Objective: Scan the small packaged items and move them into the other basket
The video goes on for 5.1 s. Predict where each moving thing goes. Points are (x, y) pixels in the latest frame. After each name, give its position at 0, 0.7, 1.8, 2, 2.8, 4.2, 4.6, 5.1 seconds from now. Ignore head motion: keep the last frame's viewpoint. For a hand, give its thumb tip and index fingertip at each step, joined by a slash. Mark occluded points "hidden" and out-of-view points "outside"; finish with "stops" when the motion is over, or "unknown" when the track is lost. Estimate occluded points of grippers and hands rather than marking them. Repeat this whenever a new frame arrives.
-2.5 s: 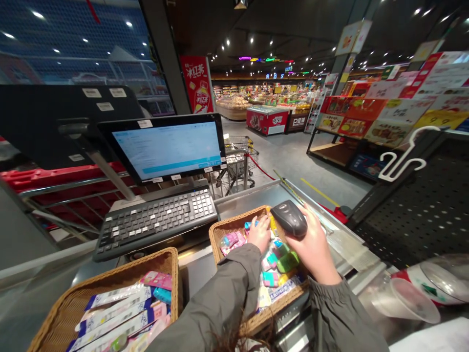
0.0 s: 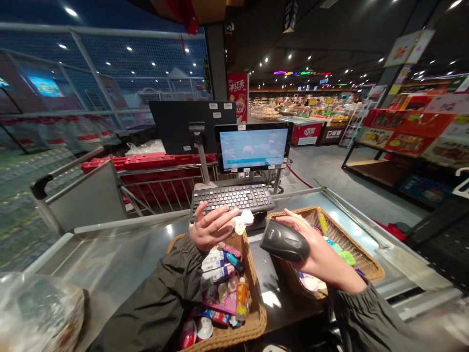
black handheld barcode scanner: (284, 242) (267, 242) (353, 220) (364, 220) (361, 215) (274, 219) (265, 224) (260, 227)
small white and pink packet: (243, 221) (231, 253) hidden hidden hidden hidden hidden hidden
pastel green packet with teal cap: hidden hidden hidden hidden hidden (248, 201) (238, 200) (232, 202)
left hand: (232, 223)/(232, 230) (224, 251)/(224, 256) (309, 263)/(305, 239) (331, 267)/(322, 243) (322, 245)/(322, 240) (235, 208)/(236, 200) (226, 208)/(227, 201) (221, 210)/(223, 202)
right hand: (292, 255)/(277, 224) (278, 258)/(263, 236) (346, 232)/(355, 212) (358, 232)/(367, 212) (358, 226)/(361, 211) (279, 234)/(274, 216) (272, 241)/(264, 223) (268, 244)/(259, 224)

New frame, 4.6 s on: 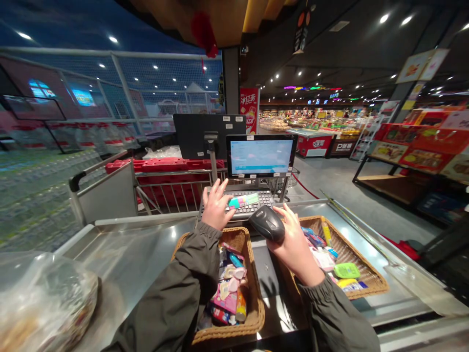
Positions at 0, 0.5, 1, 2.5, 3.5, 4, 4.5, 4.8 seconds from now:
black handheld barcode scanner: (267, 224) (262, 226) (262, 227) (262, 226) (338, 221) stops
pastel green packet with teal cap: (243, 200) (239, 201) (236, 203) (234, 259) stops
white stick packet with blue ends: hidden hidden hidden hidden hidden hidden (320, 258) (312, 239)
left hand: (232, 208)/(234, 202) (228, 209)/(230, 202) (225, 212)/(226, 205) (228, 256)/(227, 251) (304, 264)/(305, 261) (320, 275)/(320, 263) (315, 261)/(318, 261) (295, 232)/(296, 237)
right hand: (272, 240)/(266, 223) (269, 242)/(262, 223) (267, 241)/(262, 224) (266, 239)/(263, 226) (335, 234)/(339, 215) (340, 230)/(343, 213) stops

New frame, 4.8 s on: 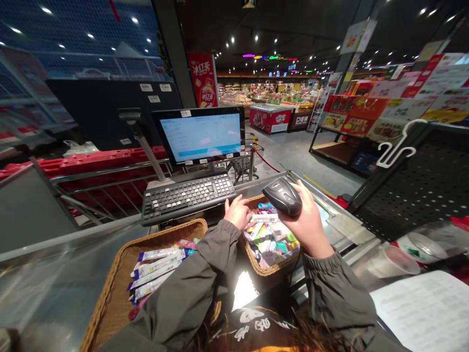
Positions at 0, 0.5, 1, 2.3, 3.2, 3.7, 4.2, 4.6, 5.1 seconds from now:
black handheld barcode scanner: (282, 197) (255, 201) (231, 211) (200, 229) (185, 244) (215, 227) (283, 204) (302, 198) (303, 194)
white stick packet with blue ends: (264, 218) (221, 198) (190, 197) (148, 222) (164, 320) (170, 321) stops
left hand: (249, 215)/(251, 219) (197, 207)/(200, 213) (164, 210)/(167, 217) (113, 240)/(117, 247) (132, 323)/(132, 328) (163, 280)/(168, 269) (250, 236)/(252, 231) (277, 229)/(271, 220) (275, 235)/(275, 218)
right hand: (281, 210)/(283, 190) (254, 214)/(255, 195) (235, 226)/(230, 211) (207, 244)/(198, 226) (195, 257)/(182, 244) (223, 242)/(213, 224) (280, 216)/(282, 197) (300, 208)/(303, 190) (302, 205)/(305, 189)

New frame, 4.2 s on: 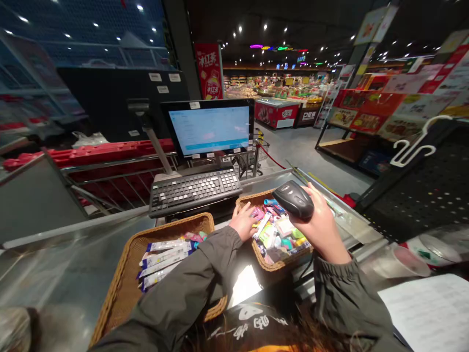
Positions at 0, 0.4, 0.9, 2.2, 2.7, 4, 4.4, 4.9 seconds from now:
black handheld barcode scanner: (294, 200) (313, 195) (314, 191) (246, 198) (232, 206) (217, 215) (205, 221) (195, 226)
flat pink and white box: hidden hidden hidden (210, 181) (193, 178) (173, 194) (159, 218) (161, 270)
left hand: (257, 231)/(258, 226) (283, 226)/(277, 217) (281, 231)/(280, 214) (201, 196)/(197, 178) (184, 196)/(181, 176) (165, 212)/(160, 191) (151, 236)/(147, 217) (149, 294)/(149, 265)
right hand: (290, 213)/(293, 193) (310, 205)/(315, 187) (311, 202)/(315, 186) (248, 211)/(246, 192) (237, 221)/(230, 203) (223, 230)/(217, 213) (211, 234)/(205, 219) (200, 242)/(194, 227)

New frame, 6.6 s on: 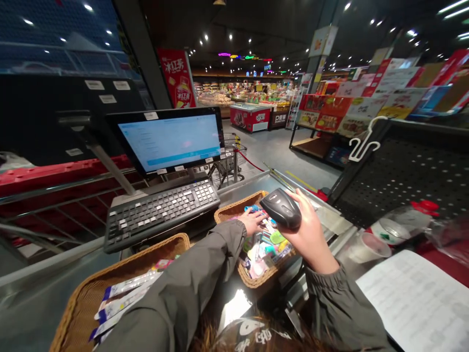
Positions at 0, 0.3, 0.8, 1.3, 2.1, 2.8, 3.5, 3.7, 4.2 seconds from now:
black handheld barcode scanner: (281, 209) (281, 205) (275, 199) (264, 203) (200, 225) (185, 240) (176, 250) (173, 252) (160, 262)
white stick packet with blue ends: hidden hidden (266, 223) (227, 203) (174, 204) (159, 213) (141, 230) (130, 243) (119, 288)
left hand: (260, 233)/(264, 233) (262, 233)/(266, 231) (251, 227)/(258, 230) (209, 207)/(210, 206) (149, 221)/(146, 215) (127, 235)/(121, 228) (105, 255)/(102, 247) (92, 271)/(86, 264) (84, 317)/(86, 309)
right hand: (278, 222)/(282, 198) (280, 215)/(282, 194) (273, 210)/(276, 189) (266, 215)/(264, 199) (208, 240)/(199, 221) (195, 258)/(184, 239) (185, 267)/(174, 247) (183, 270)/(172, 250) (167, 280)/(160, 261)

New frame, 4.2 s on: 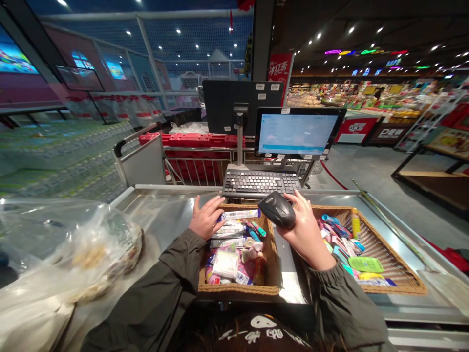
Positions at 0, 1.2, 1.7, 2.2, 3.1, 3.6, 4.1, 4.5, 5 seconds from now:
black handheld barcode scanner: (277, 210) (361, 212) (396, 217) (397, 210) (385, 204) (343, 202) (318, 205) (311, 209) (307, 210)
small lime green tube: hidden hidden hidden (338, 248) (331, 205) (304, 175) (290, 173) (284, 174) (275, 180)
left hand: (224, 218)/(225, 215) (287, 240)/(280, 226) (316, 253)/(326, 240) (329, 245)/(329, 245) (318, 204)/(323, 201) (294, 176)/(296, 173) (280, 174)/(282, 170) (273, 176)/(275, 172) (264, 183)/(266, 178)
right hand: (280, 223)/(276, 210) (357, 225)/(364, 206) (388, 227)/(399, 211) (388, 220)/(401, 203) (381, 215)/(385, 203) (344, 215)/(341, 200) (322, 219)/(317, 203) (315, 222)/(309, 203) (310, 226)/(307, 206)

